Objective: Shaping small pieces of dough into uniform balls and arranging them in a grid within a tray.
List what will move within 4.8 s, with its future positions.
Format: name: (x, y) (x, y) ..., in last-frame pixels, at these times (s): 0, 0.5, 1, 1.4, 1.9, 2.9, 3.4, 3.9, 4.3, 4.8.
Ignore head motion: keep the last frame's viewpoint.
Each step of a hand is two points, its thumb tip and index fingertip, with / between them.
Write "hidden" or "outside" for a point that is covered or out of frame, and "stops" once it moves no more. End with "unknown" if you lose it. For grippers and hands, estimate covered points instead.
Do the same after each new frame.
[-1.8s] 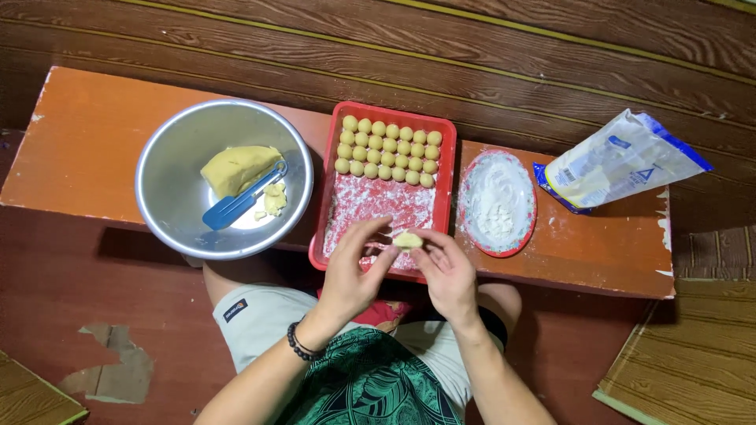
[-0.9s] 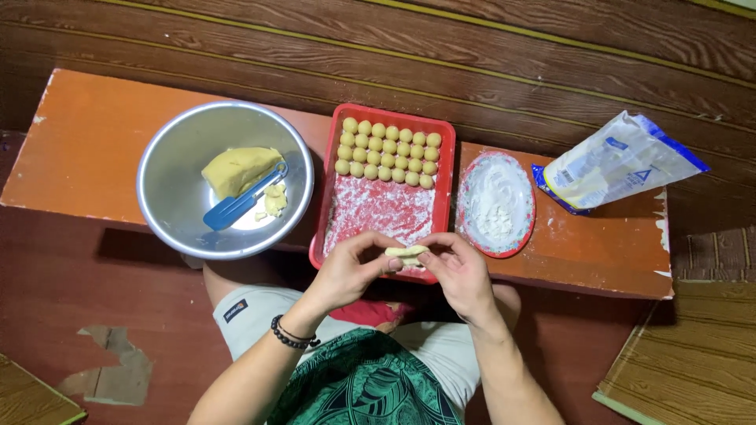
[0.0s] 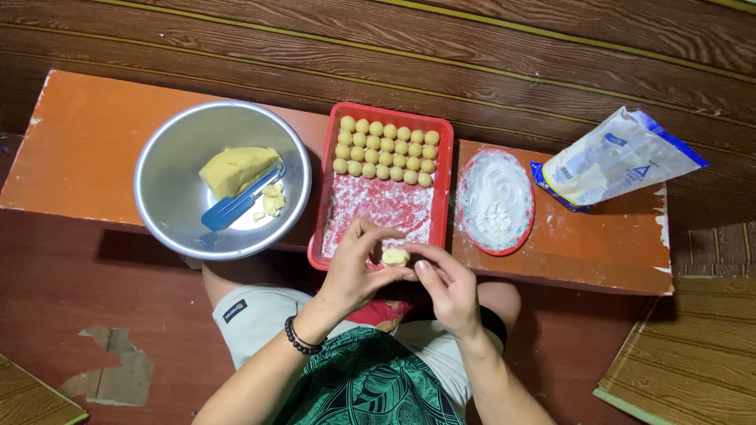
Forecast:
small yellow dough ball: (396, 256) (394, 262) (402, 251) (364, 256) hidden hidden hidden hidden hidden hidden
left hand: (411, 270)/(398, 233) (410, 281)/(408, 237) (396, 256)/(402, 237) (363, 215)/(387, 213) (363, 273)/(386, 215) (353, 242)/(412, 218) (370, 245)/(420, 224) (380, 241)/(409, 211) (388, 249)/(424, 245) (377, 232)/(421, 225)
right hand: (416, 262)/(405, 247) (401, 269)/(399, 251) (407, 261)/(408, 243) (383, 271)/(382, 249) (353, 340)/(350, 247) (344, 361)/(346, 267) (350, 344)/(348, 254) (351, 334)/(357, 249) (379, 273)/(384, 219) (359, 296)/(364, 236)

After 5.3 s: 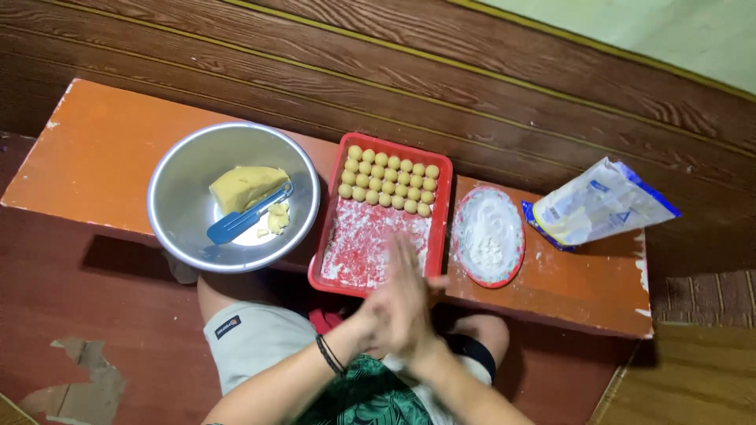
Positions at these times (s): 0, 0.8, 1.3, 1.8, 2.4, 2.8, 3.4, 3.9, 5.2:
left hand: (404, 261)/(437, 271) (415, 284)/(426, 266) (404, 255)/(428, 254) (414, 265)/(432, 268) (383, 250)/(430, 257) (386, 257)/(420, 246) (382, 242)/(413, 232) (386, 245)/(415, 233) (391, 271)/(405, 263)
right hand: (378, 307)/(390, 247) (405, 274)/(416, 226) (386, 295)/(399, 234) (359, 311)/(372, 252) (371, 311)/(378, 252) (384, 284)/(392, 236) (390, 265)/(395, 217) (374, 284)/(378, 232) (391, 267)/(394, 224)

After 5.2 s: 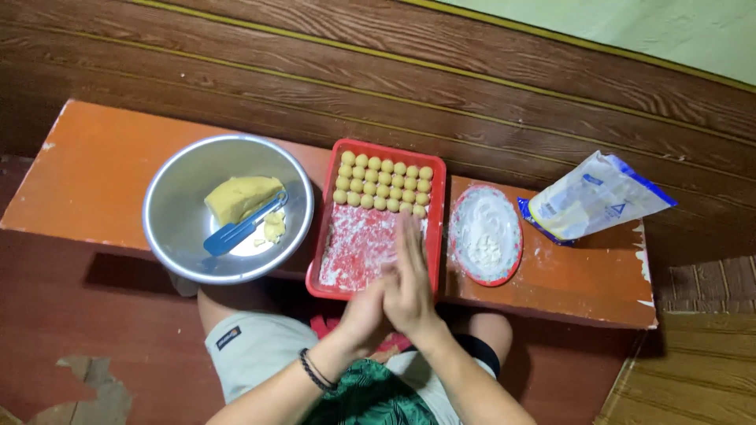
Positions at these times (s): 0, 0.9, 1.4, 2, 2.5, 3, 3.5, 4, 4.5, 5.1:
left hand: (385, 272)/(399, 264) (394, 248)/(407, 247) (392, 250)/(413, 246) (366, 252)/(422, 247) (386, 241)/(413, 246) (388, 256)/(412, 257) (374, 257)/(394, 247) (392, 256)/(410, 249) (387, 243)/(405, 237) (392, 246)/(423, 244)
right hand: (383, 268)/(385, 225) (389, 259)/(402, 216) (356, 313)/(359, 252) (356, 316)/(356, 251) (386, 281)/(393, 228) (381, 276)/(386, 231) (355, 302)/(364, 250) (369, 290)/(372, 239) (400, 270)/(410, 222) (401, 255)/(398, 216)

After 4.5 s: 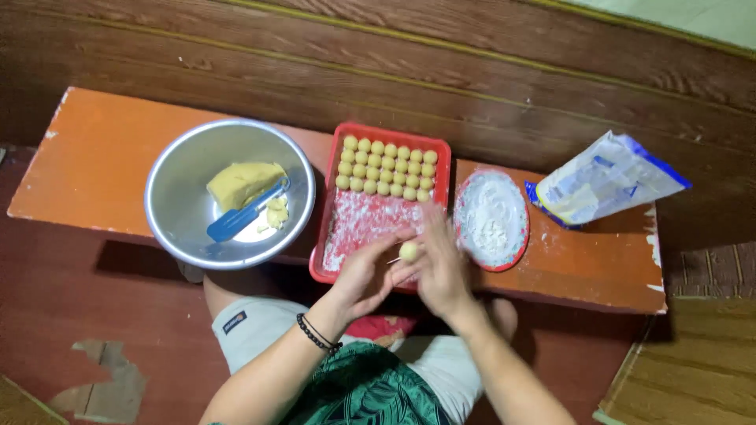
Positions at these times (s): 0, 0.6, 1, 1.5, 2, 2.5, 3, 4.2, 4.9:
small yellow dough ball: (409, 251) (409, 256) (409, 259) (409, 263) (408, 264) (406, 266) (405, 267) hidden (396, 272)
left hand: (390, 233)/(408, 227) (394, 236)/(427, 234) (392, 244)/(415, 251) (403, 248)/(416, 242) (392, 248)/(415, 250) (397, 251)/(440, 258) (404, 246)/(417, 238) (396, 237)/(422, 232) (396, 231)/(422, 217)
right hand: (403, 260)/(413, 212) (404, 245)/(400, 206) (350, 290)/(358, 240) (422, 233)/(418, 199) (361, 291)/(363, 235) (357, 281)/(362, 238) (406, 244)/(419, 196) (376, 274)/(385, 223) (402, 282)/(413, 246)

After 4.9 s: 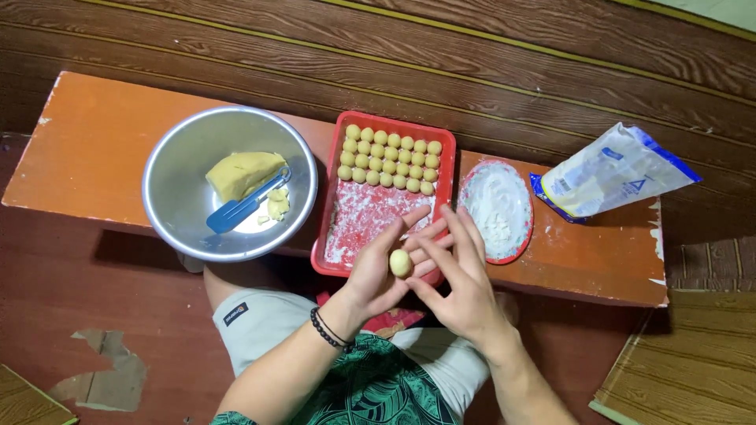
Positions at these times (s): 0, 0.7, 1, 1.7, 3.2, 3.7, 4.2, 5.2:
small yellow dough ball: (400, 262) (401, 274) (395, 263) hidden (259, 227) (280, 212) (297, 174) (297, 170)
left hand: (401, 221)/(428, 206) (394, 212)/(435, 209) (401, 218)/(435, 216) (392, 239)/(417, 240) (346, 217)/(369, 191) (342, 229)/(351, 217) (353, 257)/(358, 256) (350, 256)/(356, 257)
right hand: (407, 273)/(419, 237) (395, 275)/(403, 249) (399, 275)/(413, 238) (365, 282)/(363, 225) (351, 255)/(354, 228) (350, 235)/(356, 214) (338, 197)/(343, 177) (336, 197)/(343, 179)

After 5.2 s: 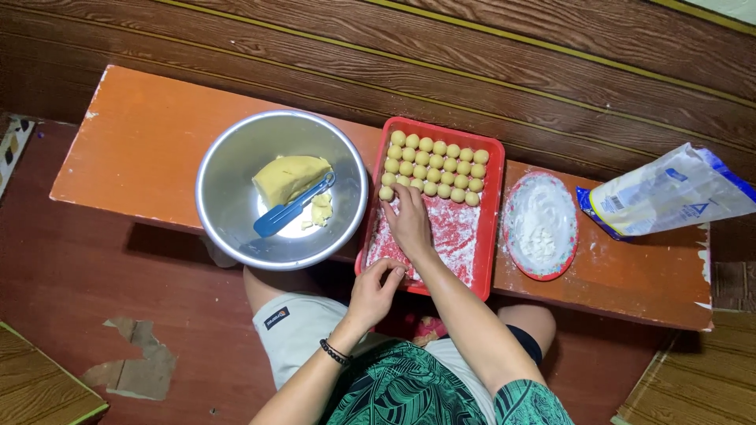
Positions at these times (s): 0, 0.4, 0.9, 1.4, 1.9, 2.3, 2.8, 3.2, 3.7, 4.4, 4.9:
small yellow dough ball: (386, 192) (252, 270) stops
piece of yellow dough: (321, 209) (321, 209) (321, 209) (321, 209) (317, 216) (304, 200) (305, 213) (277, 201) (313, 226) (393, 241) (466, 253)
left hand: (402, 268)/(407, 269) (383, 237)/(391, 226) (374, 248)/(368, 214) (303, 252)/(303, 237) (331, 253)/(326, 240) (293, 230)/(279, 205) (313, 222)/(304, 202) (271, 209)/(274, 191) (322, 221)/(323, 210) (408, 243)/(405, 235) (459, 273)/(466, 249)
right hand: (383, 204)/(391, 187) (370, 239)/(367, 218) (375, 250)/(372, 222) (325, 229)/(318, 207) (312, 210)/(319, 192) (302, 200)/(307, 185) (308, 210)/(310, 196) (315, 227)/(314, 209) (356, 202)/(347, 196) (406, 236)/(402, 225) (475, 251)/(476, 239)

